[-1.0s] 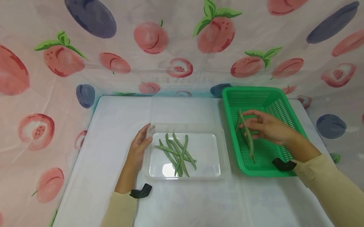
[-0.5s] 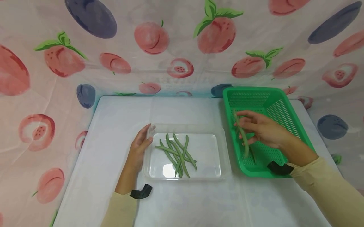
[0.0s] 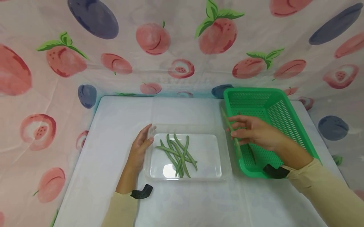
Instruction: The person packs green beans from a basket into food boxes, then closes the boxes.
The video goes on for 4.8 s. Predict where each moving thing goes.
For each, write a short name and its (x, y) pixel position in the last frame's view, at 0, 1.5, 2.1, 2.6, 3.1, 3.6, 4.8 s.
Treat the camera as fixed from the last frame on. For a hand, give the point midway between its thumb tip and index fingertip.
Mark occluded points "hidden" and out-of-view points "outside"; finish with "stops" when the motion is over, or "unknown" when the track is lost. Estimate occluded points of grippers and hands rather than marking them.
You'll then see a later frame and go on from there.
green bean: (233, 132) (204, 132) (195, 135) (193, 137) (187, 154) stops
right hand: (230, 126) (200, 125) (191, 127) (190, 130) (194, 132) (221, 118) (247, 123)

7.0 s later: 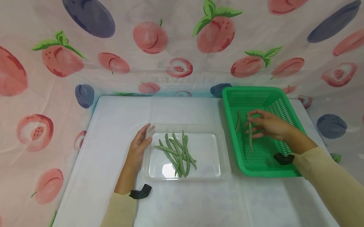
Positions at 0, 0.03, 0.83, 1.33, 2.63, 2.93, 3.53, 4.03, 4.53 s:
green bean: (250, 134) (250, 133) (241, 133) (230, 136) (204, 138) (202, 139) (191, 152) stops
right hand: (248, 117) (248, 117) (236, 121) (225, 122) (201, 125) (198, 126) (197, 128) (207, 123) (232, 106)

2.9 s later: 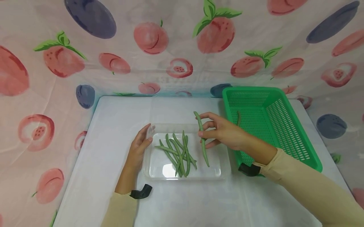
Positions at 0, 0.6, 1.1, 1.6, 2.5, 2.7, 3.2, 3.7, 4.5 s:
green bean: (202, 139) (192, 152) stops
green bean: (238, 119) (238, 119) (238, 119) (238, 119) (238, 119) (238, 119) (237, 122) (237, 122) (241, 126)
right hand: (199, 126) (198, 128) (207, 123) (232, 106) (241, 108) (241, 110) (238, 115) (237, 121) (241, 116)

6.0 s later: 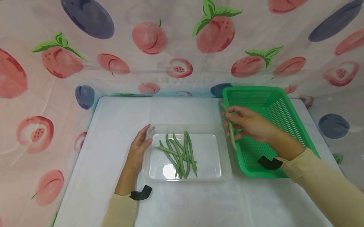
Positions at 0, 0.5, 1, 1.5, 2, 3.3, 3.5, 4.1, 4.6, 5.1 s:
green bean: (230, 126) (221, 133) (213, 138) (210, 140) (208, 141) (203, 150) stops
green plastic basket: (267, 131) (267, 131) (267, 131) (267, 131) (267, 131) (269, 131) (270, 130) (281, 130) stops
left hand: (152, 131) (152, 132) (152, 131) (152, 131) (152, 132) (152, 132) (152, 132) (146, 125) (149, 109) (161, 104)
right hand: (225, 115) (215, 121) (208, 126) (205, 127) (205, 128) (218, 126) (219, 125) (229, 125) (216, 103) (204, 99)

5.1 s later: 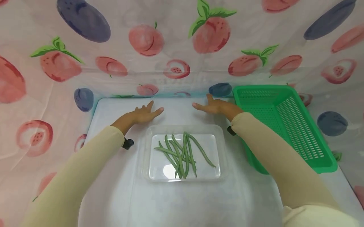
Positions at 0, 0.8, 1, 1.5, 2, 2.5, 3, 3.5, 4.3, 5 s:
translucent plastic box lid: (182, 110) (183, 105) (182, 103) (180, 113) (182, 131) (183, 139) (184, 146) stops
left hand: (159, 105) (160, 93) (149, 88) (140, 107) (135, 128) (150, 141) (147, 145) (153, 145) (156, 148) (156, 152)
right hand: (202, 99) (210, 89) (216, 86) (218, 97) (223, 116) (215, 128) (219, 137) (217, 135) (214, 142) (214, 144)

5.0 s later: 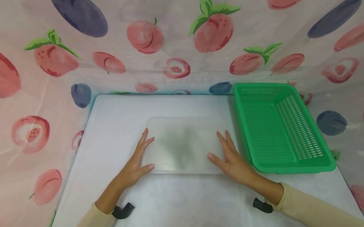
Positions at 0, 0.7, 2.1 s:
left hand: (155, 150) (168, 152) (180, 154)
right hand: (213, 143) (207, 148) (198, 152)

